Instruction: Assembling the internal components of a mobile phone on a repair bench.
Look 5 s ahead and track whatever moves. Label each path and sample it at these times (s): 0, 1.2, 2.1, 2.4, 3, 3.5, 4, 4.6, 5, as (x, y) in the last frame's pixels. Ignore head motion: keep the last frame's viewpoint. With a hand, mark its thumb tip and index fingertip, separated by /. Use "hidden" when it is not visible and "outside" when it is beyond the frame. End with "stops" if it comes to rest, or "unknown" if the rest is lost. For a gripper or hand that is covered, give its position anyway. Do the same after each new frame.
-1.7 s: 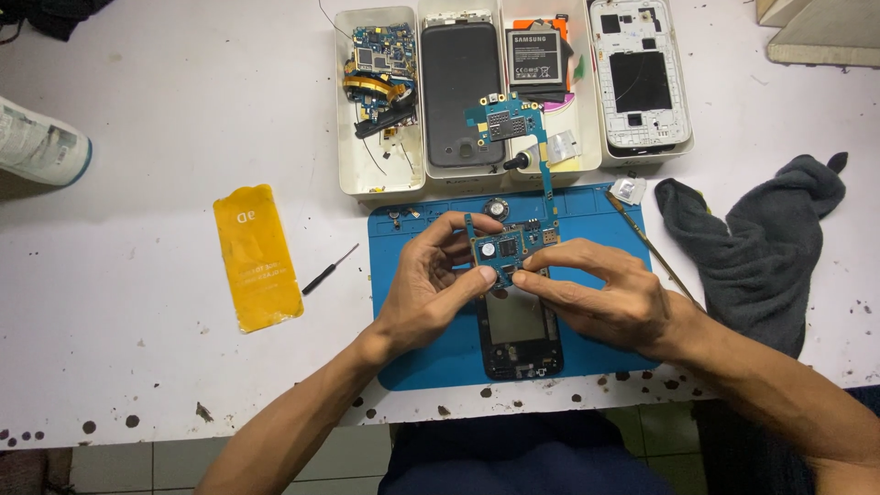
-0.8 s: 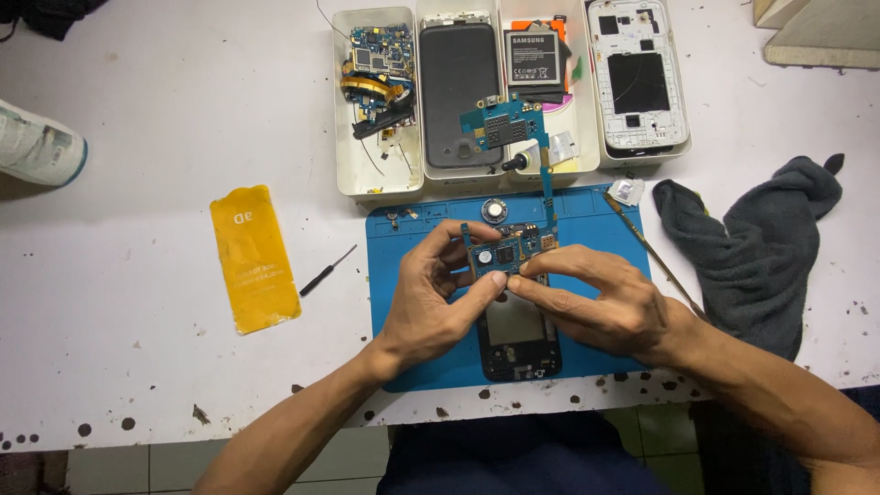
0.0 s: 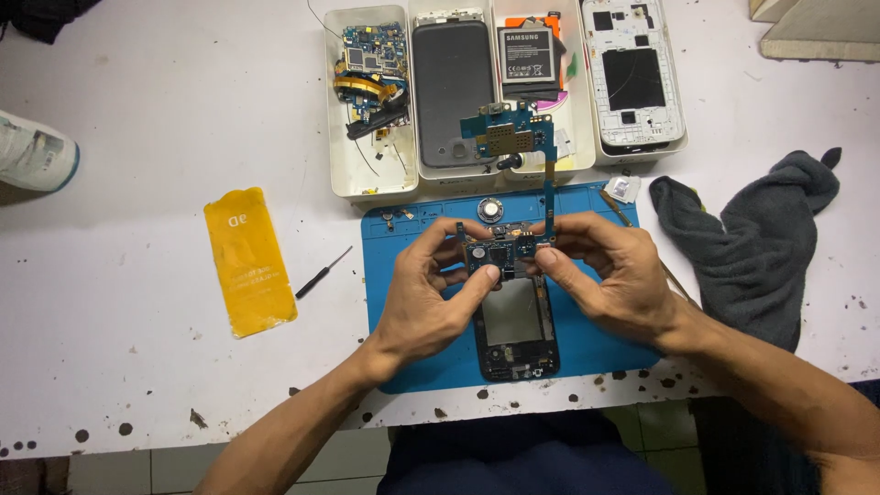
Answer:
blue phone motherboard: (512, 253) (519, 234) (508, 247) (510, 244) (507, 246) (504, 245) (516, 235) stops
left hand: (492, 270)/(493, 233) (450, 220)/(462, 213) (489, 267)/(492, 241) (491, 261)/(495, 232) (495, 266)/(493, 234) (492, 259)/(493, 231) (441, 211)/(459, 209) (434, 206)/(459, 231) (446, 217)/(460, 216)
right hand: (539, 256)/(528, 230) (552, 232)/(543, 204) (538, 247)/(528, 220) (539, 242)/(531, 216) (538, 245)/(530, 219) (535, 247)/(528, 221) (548, 234)/(540, 207) stops

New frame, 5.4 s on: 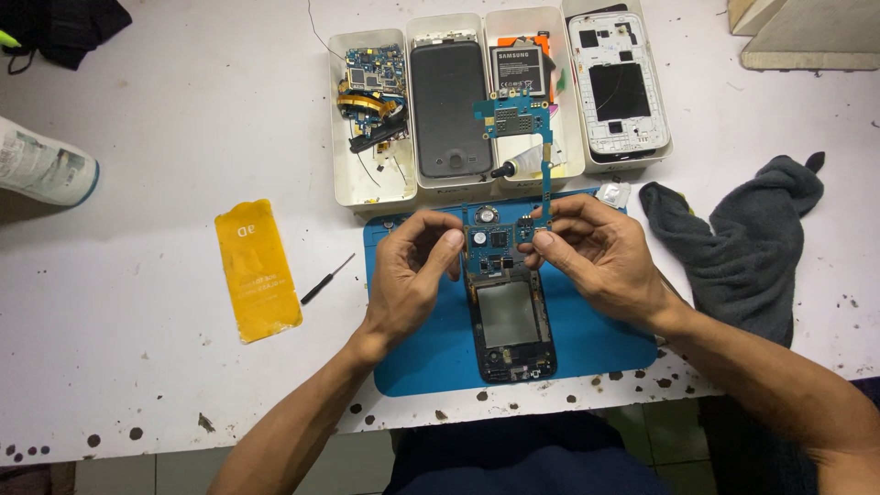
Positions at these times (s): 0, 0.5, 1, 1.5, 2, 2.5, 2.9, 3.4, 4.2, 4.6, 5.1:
blue phone motherboard: (507, 239) (502, 243) (498, 248) (497, 249) (496, 248) (495, 250) stops
left hand: (457, 235)/(466, 232) (478, 261)/(475, 237) (480, 263)/(475, 240) (481, 266)/(474, 242) (474, 264)/(475, 240) (476, 269)/(477, 240) (471, 274)/(475, 244) stops
right hand: (537, 237)/(529, 212) (533, 242)/(524, 215) (526, 248)/(518, 223) (526, 253)/(515, 225) (528, 257)/(515, 225) (528, 257)/(515, 225) (526, 257)/(514, 226) stops

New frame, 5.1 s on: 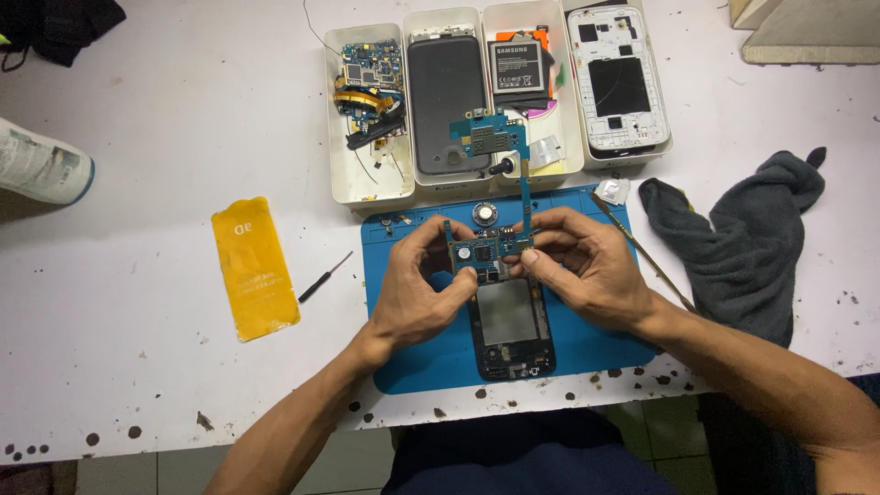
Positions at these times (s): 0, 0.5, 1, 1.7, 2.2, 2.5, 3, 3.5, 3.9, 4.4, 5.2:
blue phone motherboard: (491, 253) (491, 254) (492, 253) (506, 233) (507, 232) (508, 231) (502, 237) (504, 227) (505, 249) (505, 255) (517, 246)
left hand: (469, 273)/(477, 242) (472, 272)/(474, 245) (479, 271)/(481, 240) (480, 253)/(471, 236) (437, 213)/(454, 214) (419, 201)/(446, 242) (457, 228)/(477, 236) (451, 223)/(475, 228) (465, 249)/(471, 226) (471, 264)/(471, 225) (450, 266)/(469, 246)
right hand: (526, 259)/(511, 231) (524, 258)/(512, 229) (525, 259)/(514, 229) (538, 236)/(530, 210) (538, 233)/(530, 209) (540, 234)/(529, 208) (538, 236)/(529, 215) (531, 237)/(518, 222) (547, 253)/(520, 230) (524, 274)/(513, 245) (531, 260)/(528, 241)

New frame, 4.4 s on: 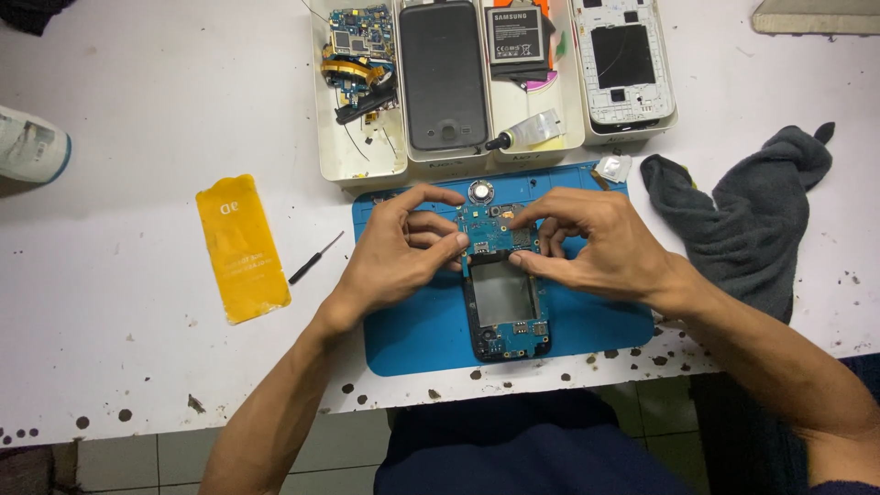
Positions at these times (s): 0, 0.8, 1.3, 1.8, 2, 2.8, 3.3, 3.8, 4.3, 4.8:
left hand: (466, 243)/(466, 203) (444, 245)/(464, 225) (448, 247)/(455, 235) (449, 244)/(452, 234) (453, 243)/(454, 233) (470, 260)/(467, 217) (447, 211)/(480, 211) (460, 194)/(478, 213) (465, 195)/(464, 209) (462, 208)/(465, 211)

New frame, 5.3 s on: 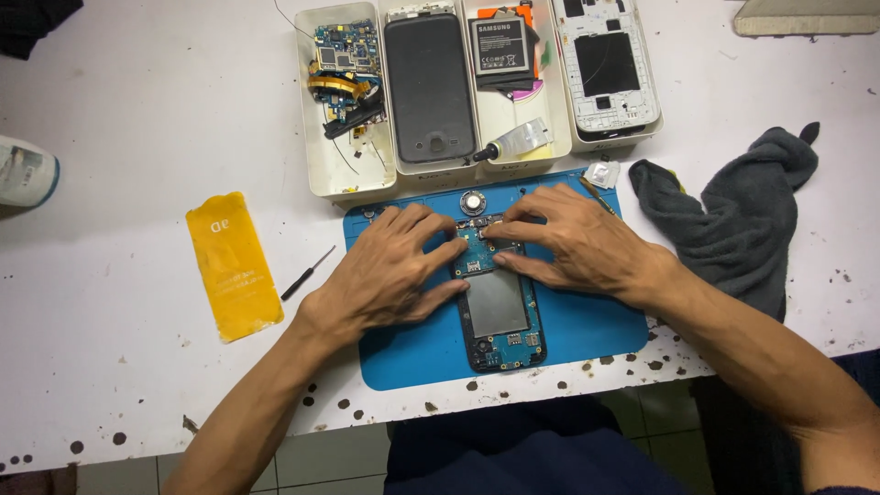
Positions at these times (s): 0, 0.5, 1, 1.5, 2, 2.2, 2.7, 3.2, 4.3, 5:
left hand: (463, 280)/(466, 242) (462, 276)/(465, 243) (458, 274)/(461, 240) (453, 272)/(460, 248) (453, 273)/(461, 245) (452, 275)/(461, 246) (459, 283)/(470, 255) (412, 337)/(405, 301) (507, 324)/(492, 272) (487, 313)/(490, 269)
right hand: (497, 254)/(488, 236) (495, 250)/(489, 238) (502, 234)/(495, 231) (513, 239)/(495, 237) (539, 221)/(532, 218) (538, 231)/(529, 231) (534, 255)/(528, 261) (597, 276)/(579, 232) (520, 341)/(518, 292) (502, 335)/(514, 272)

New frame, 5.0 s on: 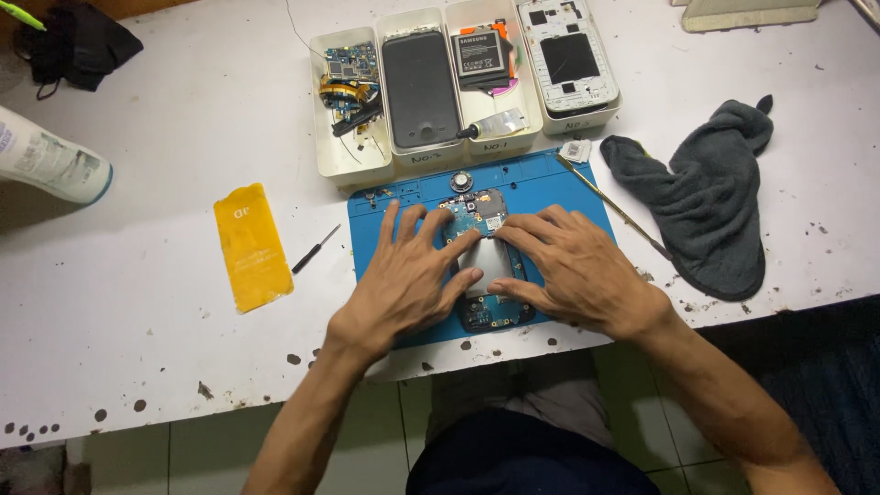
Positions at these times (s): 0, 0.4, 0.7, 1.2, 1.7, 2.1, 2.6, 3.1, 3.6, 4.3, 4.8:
left hand: (476, 270)/(477, 233) (447, 264)/(451, 227) (445, 259)/(456, 225) (447, 260)/(458, 221) (434, 234)/(440, 201) (439, 241)/(446, 211) (452, 258)/(460, 221) (457, 262)/(464, 220) (458, 265)/(464, 218) stops
right hand: (489, 284)/(499, 235) (494, 274)/(496, 229) (487, 270)/(493, 231) (490, 241)/(493, 229) (496, 209)/(487, 203) (489, 233)/(485, 224) (493, 224)/(491, 222) (488, 224)/(485, 213) (478, 240)/(473, 210) (502, 240)/(486, 217) (518, 271)/(483, 211)

